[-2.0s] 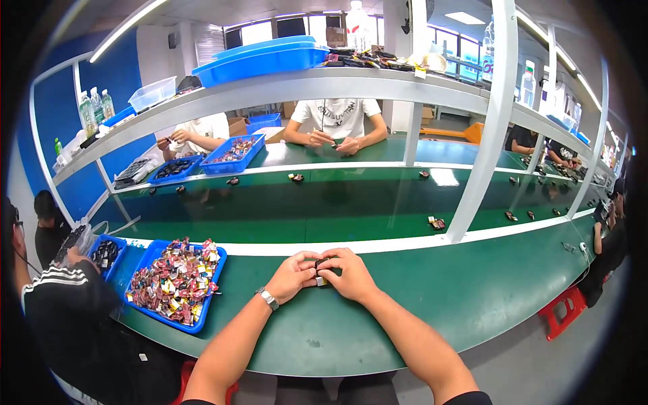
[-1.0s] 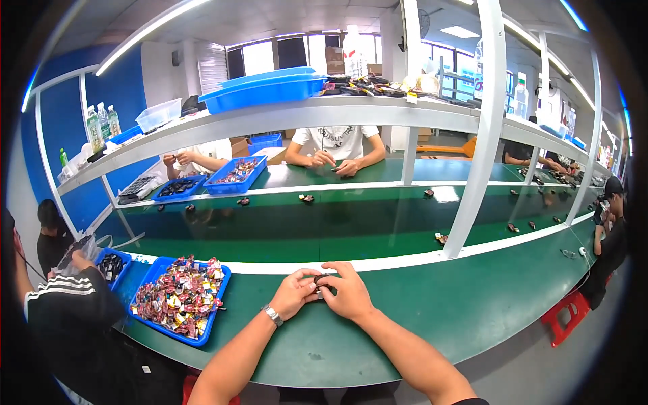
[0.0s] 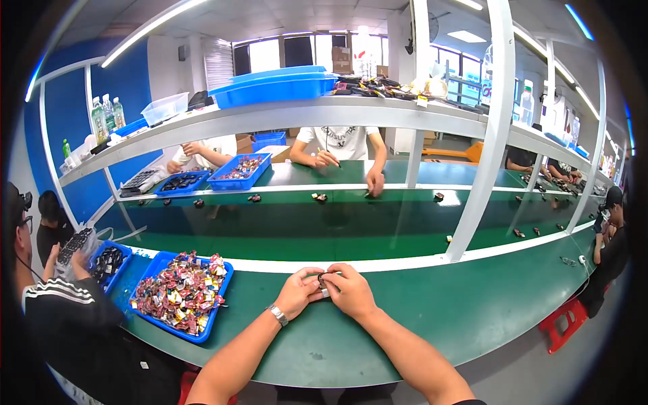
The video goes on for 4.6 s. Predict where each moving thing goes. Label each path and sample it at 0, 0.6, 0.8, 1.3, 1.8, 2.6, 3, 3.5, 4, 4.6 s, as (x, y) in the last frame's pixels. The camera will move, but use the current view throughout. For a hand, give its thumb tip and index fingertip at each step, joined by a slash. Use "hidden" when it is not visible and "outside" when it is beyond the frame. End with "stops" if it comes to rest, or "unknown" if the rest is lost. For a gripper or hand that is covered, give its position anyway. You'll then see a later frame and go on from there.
small black plastic housing with circuit board: (323, 285) (322, 284) (324, 284) (327, 286) (327, 285) (351, 245) (370, 267) stops
left hand: (319, 281)/(323, 272) (318, 282)/(322, 273) (319, 282)/(323, 273) (318, 278)/(320, 273) (320, 280)/(321, 273) (315, 278)/(318, 277) (294, 273)/(289, 279) (296, 273)/(290, 279) (295, 273)/(288, 278) (341, 241)/(339, 218)
right hand: (327, 283)/(325, 276) (324, 282)/(325, 277) (325, 281)/(326, 277) (328, 278)/(329, 269) (337, 275)/(337, 268) (363, 244)/(367, 248) (369, 250)/(373, 256) (373, 252)/(383, 259) (371, 266)/(383, 273) (338, 246)/(326, 226)

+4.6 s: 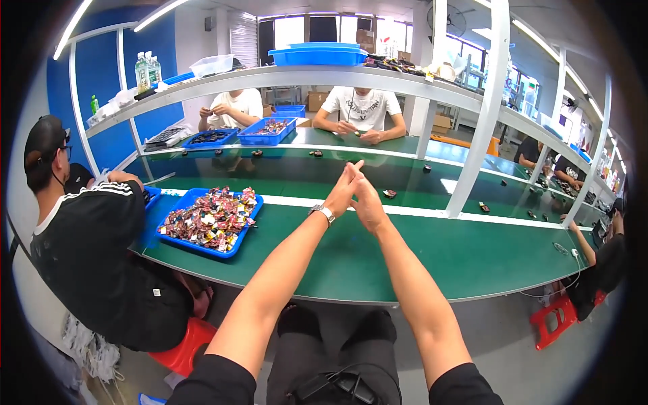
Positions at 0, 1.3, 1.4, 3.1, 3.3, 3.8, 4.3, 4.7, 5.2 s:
left hand: (364, 177)/(363, 162) (355, 205)/(383, 208) (358, 206)/(388, 209) (381, 185)/(405, 192) (377, 158)/(396, 170) (367, 157)/(388, 169) (364, 190)/(375, 168) (334, 204)/(339, 197) (328, 206)/(331, 204)
right hand: (362, 178)/(352, 167) (342, 203)/(321, 217) (345, 202)/(322, 221) (373, 176)/(367, 168) (357, 167)/(341, 173) (353, 161)/(335, 151) (353, 187)/(326, 196) (387, 65)/(383, 53) (392, 67)/(390, 65)

